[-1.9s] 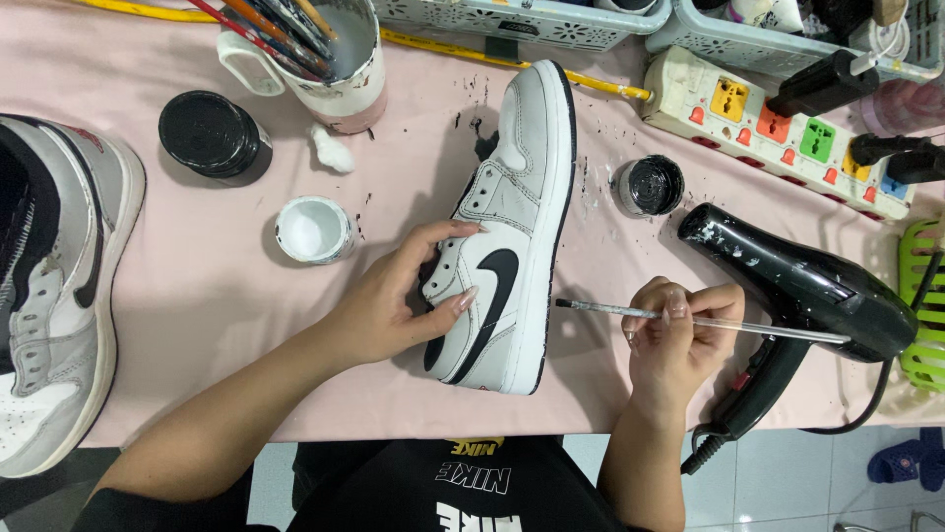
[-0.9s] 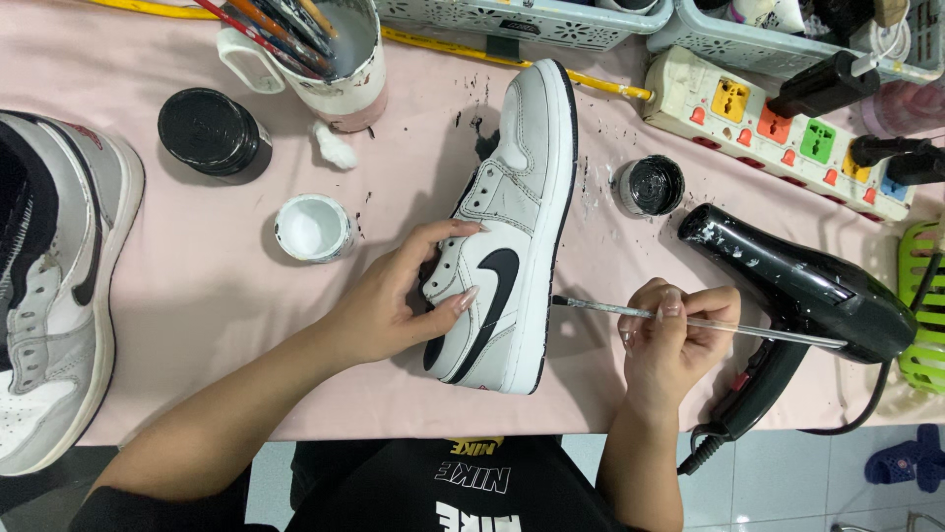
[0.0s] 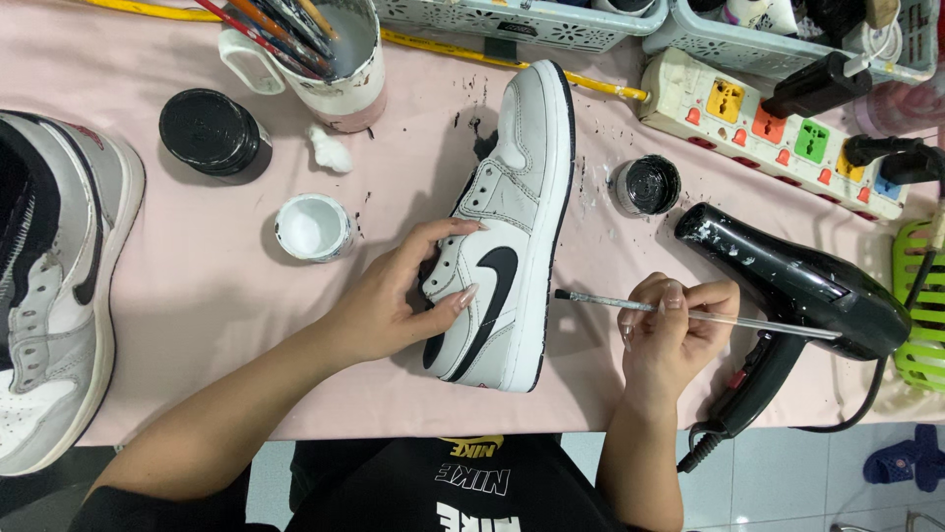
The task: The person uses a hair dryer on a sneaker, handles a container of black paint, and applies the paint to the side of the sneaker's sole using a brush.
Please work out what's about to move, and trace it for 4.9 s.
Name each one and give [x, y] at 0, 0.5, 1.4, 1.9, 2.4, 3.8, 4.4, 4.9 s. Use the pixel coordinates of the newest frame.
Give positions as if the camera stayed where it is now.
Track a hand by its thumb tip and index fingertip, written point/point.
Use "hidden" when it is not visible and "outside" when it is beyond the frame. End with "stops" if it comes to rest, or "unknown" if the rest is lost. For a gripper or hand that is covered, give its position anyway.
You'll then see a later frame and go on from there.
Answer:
thin paintbrush with clear handle: [694, 315] [692, 305] [695, 305] [699, 309] [700, 307] [700, 336] [704, 338] [706, 341]

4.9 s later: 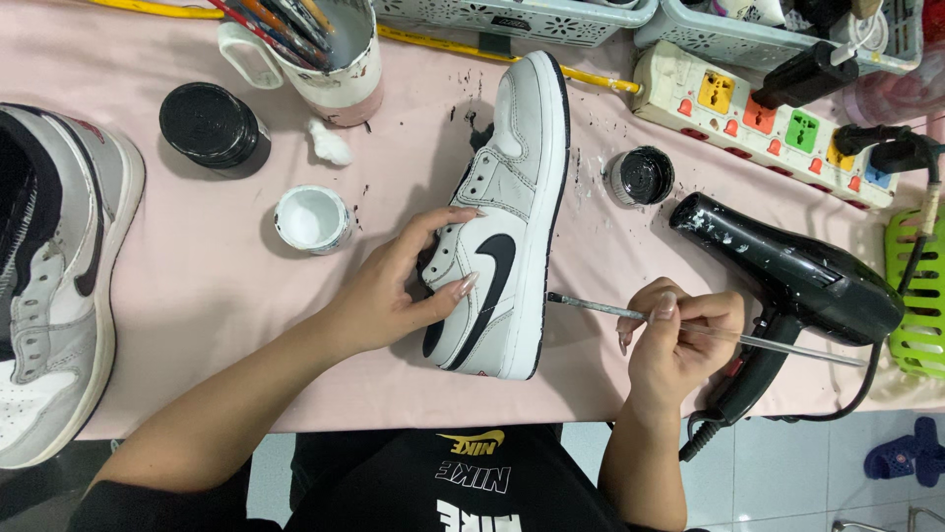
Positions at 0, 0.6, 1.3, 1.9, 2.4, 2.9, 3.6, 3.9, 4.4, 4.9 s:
thin paintbrush with clear handle: [703, 330] [704, 335] [705, 338] [706, 336] [712, 340] [704, 350] [704, 341] [706, 337] [705, 352] [704, 363]
right hand: [671, 291]/[684, 308] [663, 296]/[677, 312] [664, 299]/[678, 314] [669, 295]/[683, 313] [680, 298]/[692, 313] [666, 308]/[678, 326] [665, 301]/[677, 317] [662, 299]/[676, 314] [667, 307]/[681, 325] [661, 320]/[677, 338]

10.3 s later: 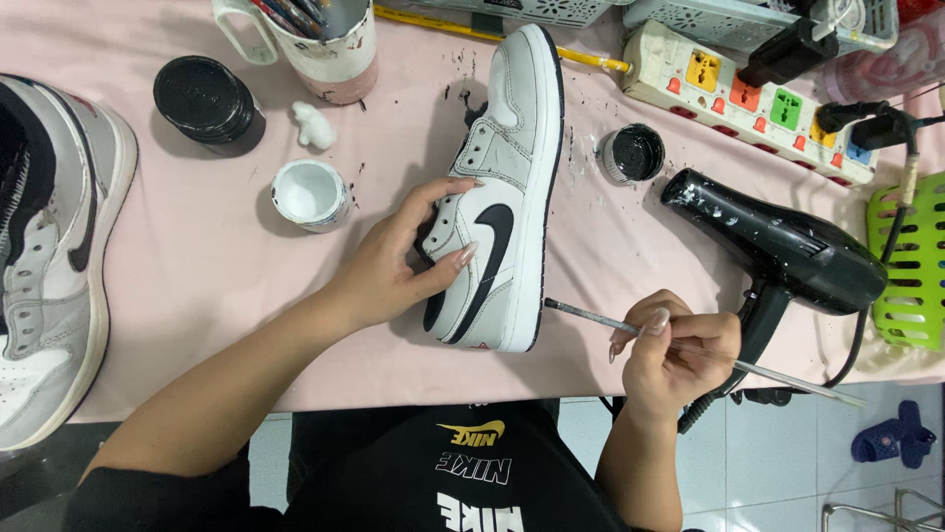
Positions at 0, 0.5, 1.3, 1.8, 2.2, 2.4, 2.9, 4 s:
thin paintbrush with clear handle: [701, 353] [700, 355] [704, 343] [701, 335] [700, 334] [703, 334] [700, 334] [703, 347]

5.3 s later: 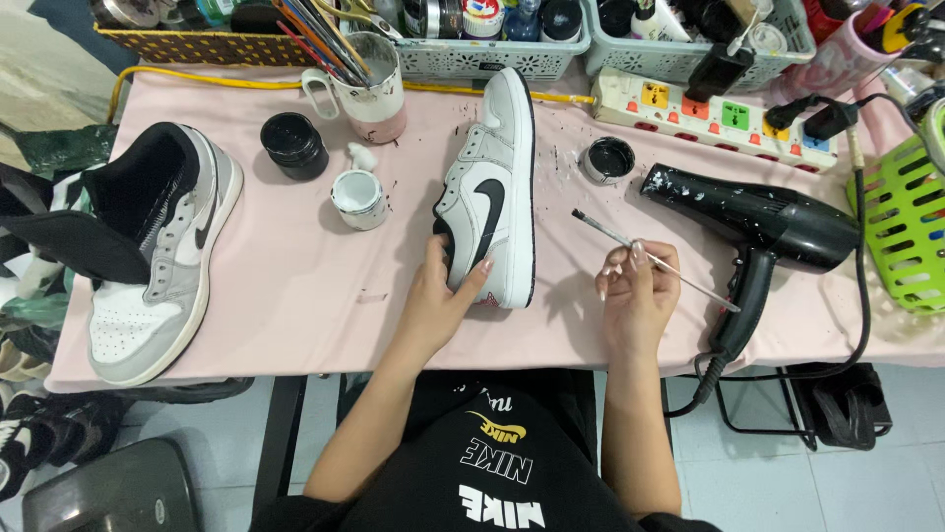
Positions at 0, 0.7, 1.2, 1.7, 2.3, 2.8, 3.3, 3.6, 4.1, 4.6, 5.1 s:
grey and white low-top sneaker with black swoosh: [493, 192] [497, 193] [476, 231] [485, 225] [485, 220] stops
thin paintbrush with clear handle: [656, 260] [671, 306] [711, 250] [677, 252] [658, 254] [633, 266] stops
left hand: [486, 265]/[457, 241] [485, 267]/[469, 246] [413, 276]/[414, 251] [418, 265]/[415, 246] [416, 261]/[404, 238] stops
right hand: [639, 251]/[639, 251] [658, 285]/[655, 295] [691, 231]/[707, 235] [655, 238]/[670, 237] [633, 240]/[651, 237] [602, 251]/[622, 249] stops

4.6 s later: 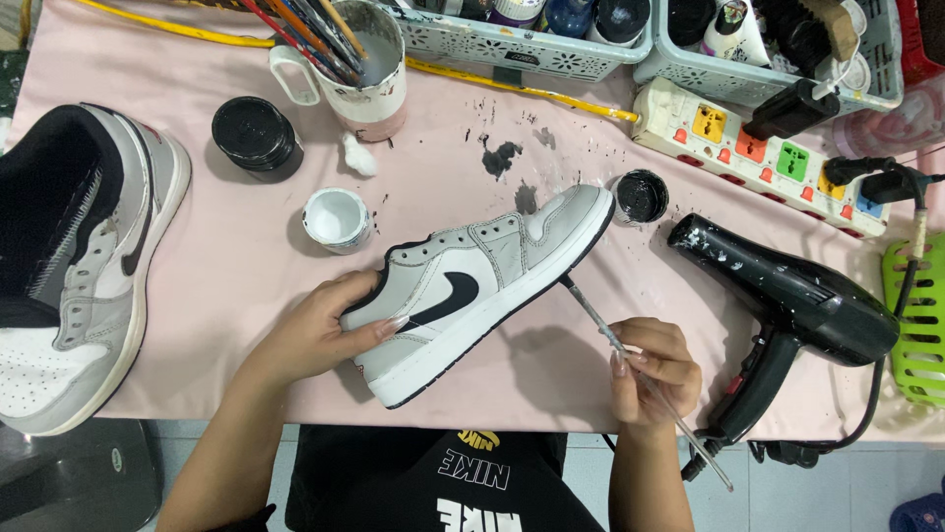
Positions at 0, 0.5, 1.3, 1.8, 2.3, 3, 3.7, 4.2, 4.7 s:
thin paintbrush with clear handle: [647, 383] [648, 383] [644, 389] [640, 393] [744, 336] [707, 243] [719, 315] [655, 397] [653, 395]
right hand: [618, 349]/[642, 360] [617, 350]/[640, 359] [611, 357]/[635, 366] [607, 364]/[630, 373] [723, 306]/[740, 319] [673, 217]/[681, 217] [728, 320]/[740, 325] [623, 363]/[643, 369] [623, 359]/[647, 368]

